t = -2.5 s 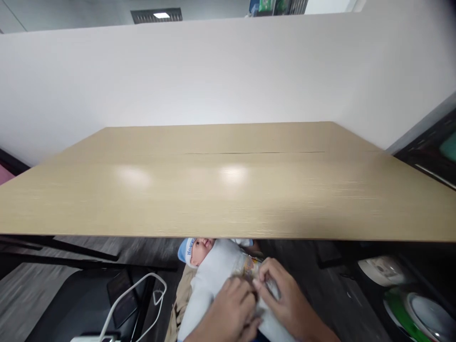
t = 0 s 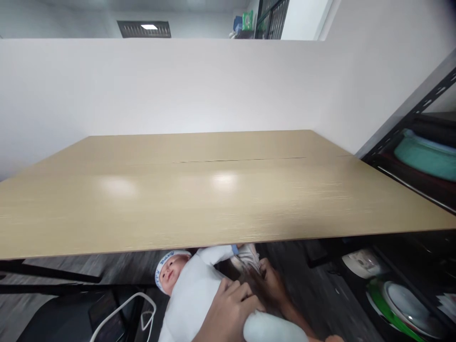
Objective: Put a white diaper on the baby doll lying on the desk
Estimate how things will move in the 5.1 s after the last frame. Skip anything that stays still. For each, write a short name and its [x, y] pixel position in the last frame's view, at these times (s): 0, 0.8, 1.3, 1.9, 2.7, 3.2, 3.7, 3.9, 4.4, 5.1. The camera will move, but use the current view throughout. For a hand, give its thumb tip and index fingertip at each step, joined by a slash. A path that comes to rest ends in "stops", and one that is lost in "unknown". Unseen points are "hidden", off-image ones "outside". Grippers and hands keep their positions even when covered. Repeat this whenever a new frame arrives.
baby doll in white clothes: [203, 296] [203, 300] [201, 308] [192, 318] [193, 327] [232, 309] [266, 266] [248, 254] [237, 243] [227, 188]
white diaper: [247, 260] [242, 275] [241, 269] [239, 260] [239, 260] hidden hidden hidden hidden hidden
left hand: [259, 332]/[261, 312] [266, 321]/[257, 316] [264, 318]/[254, 317] [253, 324]/[244, 333] [221, 260]/[215, 253] unknown
right hand: [251, 267]/[259, 274] [239, 260]/[238, 245] unknown

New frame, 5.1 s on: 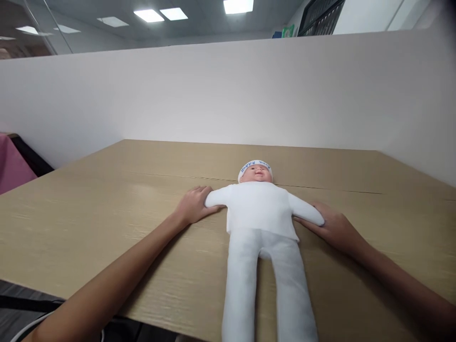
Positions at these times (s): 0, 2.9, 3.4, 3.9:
baby doll in white clothes: [261, 223] [258, 181] stops

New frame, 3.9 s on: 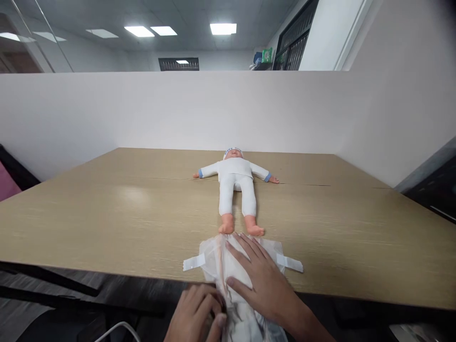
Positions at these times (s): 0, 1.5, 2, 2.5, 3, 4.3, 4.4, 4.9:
baby doll in white clothes: [236, 178] [234, 162] [234, 160] [232, 164] [232, 174] [233, 188] stops
white diaper: [242, 294] [233, 238] [233, 218] [233, 199] [233, 199] [233, 198] [233, 198] [232, 176]
right hand: [230, 278]/[226, 245] [224, 228]/[221, 207] unknown

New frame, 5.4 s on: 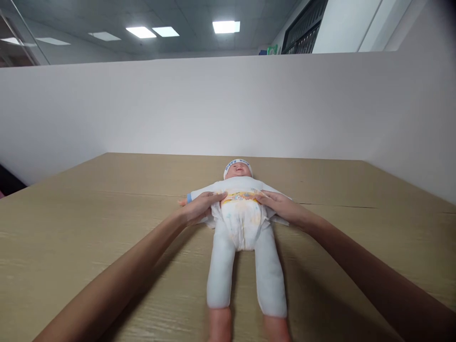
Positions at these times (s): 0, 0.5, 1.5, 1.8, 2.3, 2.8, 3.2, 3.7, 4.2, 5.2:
white diaper: [242, 220] [243, 227] [246, 237] [244, 237] [244, 238] [242, 231] [239, 235] [243, 237] [242, 237] [245, 234]
left hand: [231, 193]/[230, 207] [226, 195]/[225, 193] [278, 229]/[264, 204] [273, 226]/[261, 205] [271, 224]/[266, 197] [208, 220]/[206, 214] [203, 222]/[192, 228] [230, 201]/[219, 215] [224, 202]/[217, 209] [226, 229]/[237, 209]

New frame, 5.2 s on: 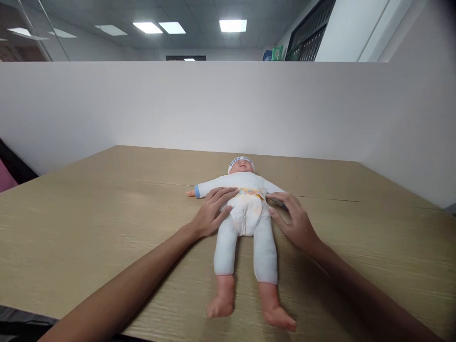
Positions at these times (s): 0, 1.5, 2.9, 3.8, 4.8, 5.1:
left hand: [231, 207]/[240, 192] [231, 207]/[241, 194] [246, 233]/[233, 234] [239, 233]/[238, 234] [245, 227]/[240, 223] [240, 217]/[240, 216]
right hand: [270, 207]/[267, 197] [254, 188]/[260, 195] [254, 236]/[254, 235] [251, 241]/[254, 237] [257, 226]/[257, 228] [257, 223]/[260, 227]

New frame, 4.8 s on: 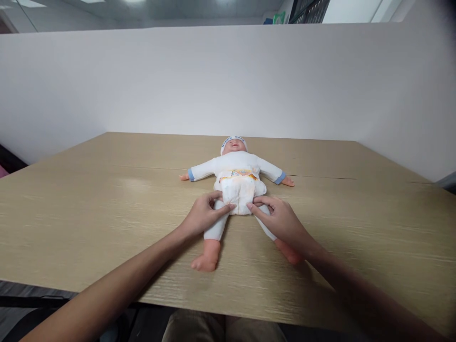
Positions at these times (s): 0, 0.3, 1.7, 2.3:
left hand: [237, 205]/[233, 202] [232, 195]/[233, 195] [214, 180]/[216, 175] [216, 181]/[218, 173]
right hand: [249, 204]/[249, 207] [249, 201]/[252, 205] [263, 188]/[256, 174] [258, 194]/[250, 173]

